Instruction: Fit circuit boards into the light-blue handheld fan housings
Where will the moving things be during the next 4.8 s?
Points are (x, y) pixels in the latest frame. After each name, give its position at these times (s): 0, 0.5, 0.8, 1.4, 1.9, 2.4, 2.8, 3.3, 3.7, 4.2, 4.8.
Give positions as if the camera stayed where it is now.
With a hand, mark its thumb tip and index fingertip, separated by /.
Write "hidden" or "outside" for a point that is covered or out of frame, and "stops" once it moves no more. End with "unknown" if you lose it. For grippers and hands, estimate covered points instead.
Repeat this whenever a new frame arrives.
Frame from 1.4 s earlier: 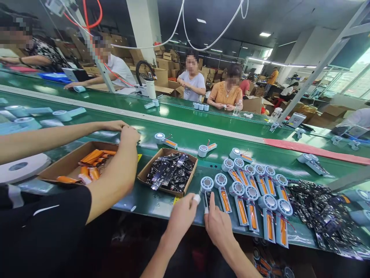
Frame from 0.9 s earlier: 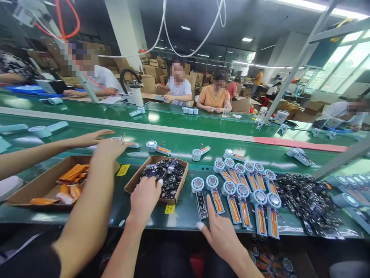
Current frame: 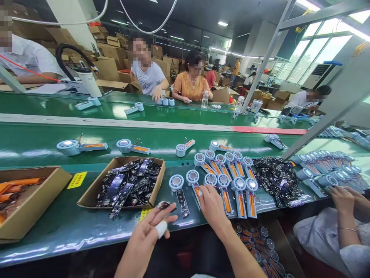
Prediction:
light-blue handheld fan housing: (195, 186) (197, 190) (194, 211) (194, 211) (193, 211) (194, 210) (192, 210) (193, 208) stops
black circuit board: (162, 206) (195, 223) (175, 223) (182, 221) (174, 219) (180, 219) (178, 215) (176, 213) (175, 218) (181, 218) (181, 216)
left hand: (164, 216)/(165, 207) (197, 216)/(196, 216) (179, 222)/(180, 218) (191, 214)/(192, 215) (189, 212)/(187, 217) (184, 216)/(186, 215) (187, 210)/(186, 218) (187, 211)/(185, 219) (184, 214)/(183, 224) (182, 218)/(183, 224) (181, 220)/(182, 229)
right hand: (203, 195)/(197, 190) (201, 197)/(195, 195) (200, 209)/(194, 207) (205, 214)/(194, 206) (193, 214)/(184, 214) (191, 213)/(184, 214) (192, 214)/(184, 216) (192, 214)/(184, 216) (192, 211)/(185, 213) (189, 211)/(184, 215) (188, 212)/(181, 213)

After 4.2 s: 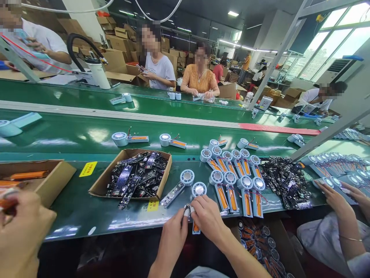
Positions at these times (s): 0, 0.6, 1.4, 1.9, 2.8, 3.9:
left hand: (188, 213)/(189, 219) (187, 214)/(187, 223) (180, 215)/(182, 203) (181, 216)/(186, 213) (185, 212)/(185, 208) (183, 211)/(187, 208)
right hand: (194, 206)/(190, 210) (194, 207)/(187, 208) (203, 218)/(196, 215) (192, 201)/(188, 197) (192, 207)/(186, 209) (190, 205)/(186, 208)

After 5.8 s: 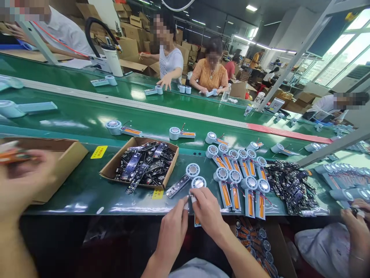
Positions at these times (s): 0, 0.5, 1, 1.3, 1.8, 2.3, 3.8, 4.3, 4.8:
black circuit board: (189, 200) (188, 197) (189, 200) (189, 200) (201, 217) (209, 216) (206, 221) (200, 206) (202, 201)
left hand: (184, 207)/(189, 200) (187, 210)/(192, 199) (184, 204)/(192, 198) (183, 205)/(192, 200) (184, 206)/(192, 198) (200, 203)/(198, 199) (192, 198)/(193, 196) (192, 201)/(191, 192) (194, 200)/(194, 189)
right hand: (198, 198)/(188, 193) (192, 199)/(185, 187) (197, 196)/(189, 195) (195, 198)/(190, 201) (194, 198)/(193, 196) (199, 204)/(198, 206) (196, 206)/(200, 223) (199, 207)/(199, 210) (205, 212)/(204, 195)

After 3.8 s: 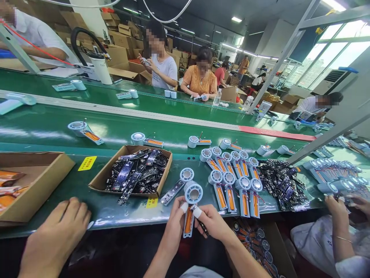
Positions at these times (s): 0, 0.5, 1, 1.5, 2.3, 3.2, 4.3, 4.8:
light-blue handheld fan housing: (191, 205) (192, 202) (193, 195) (199, 193) (202, 181) (200, 187) stops
black circuit board: (202, 225) (195, 211) (197, 205) (201, 200) (203, 187) (202, 192) stops
left hand: (187, 203)/(188, 201) (188, 206)/(187, 197) (190, 205)/(190, 194) (199, 200)/(197, 193) (178, 199)/(181, 185) (181, 202)/(182, 195) (182, 201)/(183, 189) (181, 201)/(182, 189)
right hand: (191, 210)/(196, 228) (195, 211)/(195, 215) (202, 216)/(200, 199) (206, 218)/(203, 201) (204, 200)/(208, 183) (205, 204)/(201, 195) (205, 204)/(200, 189) (204, 205)/(200, 189)

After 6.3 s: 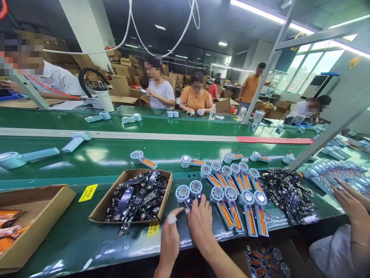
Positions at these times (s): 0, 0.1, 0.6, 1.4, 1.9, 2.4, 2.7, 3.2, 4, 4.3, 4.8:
light-blue handheld fan housing: (186, 199) (184, 198) (201, 145) (228, 156) stops
light-blue handheld fan housing: (197, 194) (195, 191) (210, 143) (235, 156) stops
light-blue handheld fan housing: (142, 160) (142, 160) (142, 160) (142, 160) (155, 155) (186, 198) (192, 207) (194, 208) (194, 208) (194, 210) (188, 219)
light-blue handheld fan housing: (191, 161) (191, 161) (191, 161) (193, 156) (164, 152) (201, 192) (205, 201) stops
black circuit board: hidden hidden hidden hidden hidden hidden hidden (126, 197) (183, 223) (189, 217) (180, 227)
left hand: (172, 216)/(183, 210) (171, 221)/(181, 213) (187, 216)/(189, 212) (188, 219)/(188, 213) (186, 216)/(187, 211) (179, 221)/(178, 209) (157, 203)/(159, 197) (131, 210)/(129, 215) (187, 224)/(186, 215) (192, 213)/(195, 210) (185, 222)/(186, 221)
right hand: (191, 211)/(193, 205) (192, 210)/(192, 205) (207, 150)/(209, 148) (190, 163)/(194, 163) (156, 161)/(161, 159) (187, 205)/(190, 197) (194, 218)/(197, 206) (213, 234)/(208, 220) (198, 206)/(194, 208) (198, 205)/(195, 209) (195, 213)/(192, 217)

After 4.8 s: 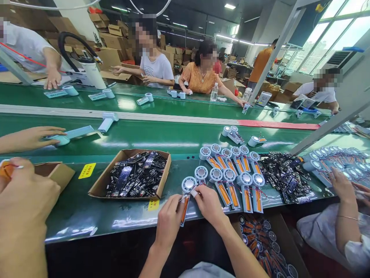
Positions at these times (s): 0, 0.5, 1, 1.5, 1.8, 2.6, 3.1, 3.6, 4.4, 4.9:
light-blue handheld fan housing: (186, 197) (182, 199) (183, 204) (181, 204) stops
black circuit board: (179, 204) (168, 198) (166, 202) (157, 210) (160, 212) (166, 215) (170, 210) (170, 208) (164, 215) (166, 214)
left hand: (183, 200)/(185, 199) (180, 196)/(172, 194) (180, 202)/(172, 201) (171, 206)/(167, 201) (172, 207)/(168, 204) (170, 210)/(174, 214) (169, 212)/(176, 210) (170, 210)/(177, 208) (168, 214)/(170, 209) (167, 214)/(168, 208)
right hand: (194, 192)/(191, 196) (193, 198)/(188, 197) (184, 207)/(177, 202) (183, 204)/(176, 203) (182, 204)/(176, 204) (180, 206)/(176, 209) (180, 203)/(176, 203) (180, 205)/(174, 201) (175, 206)/(170, 205) (179, 204)/(172, 205)

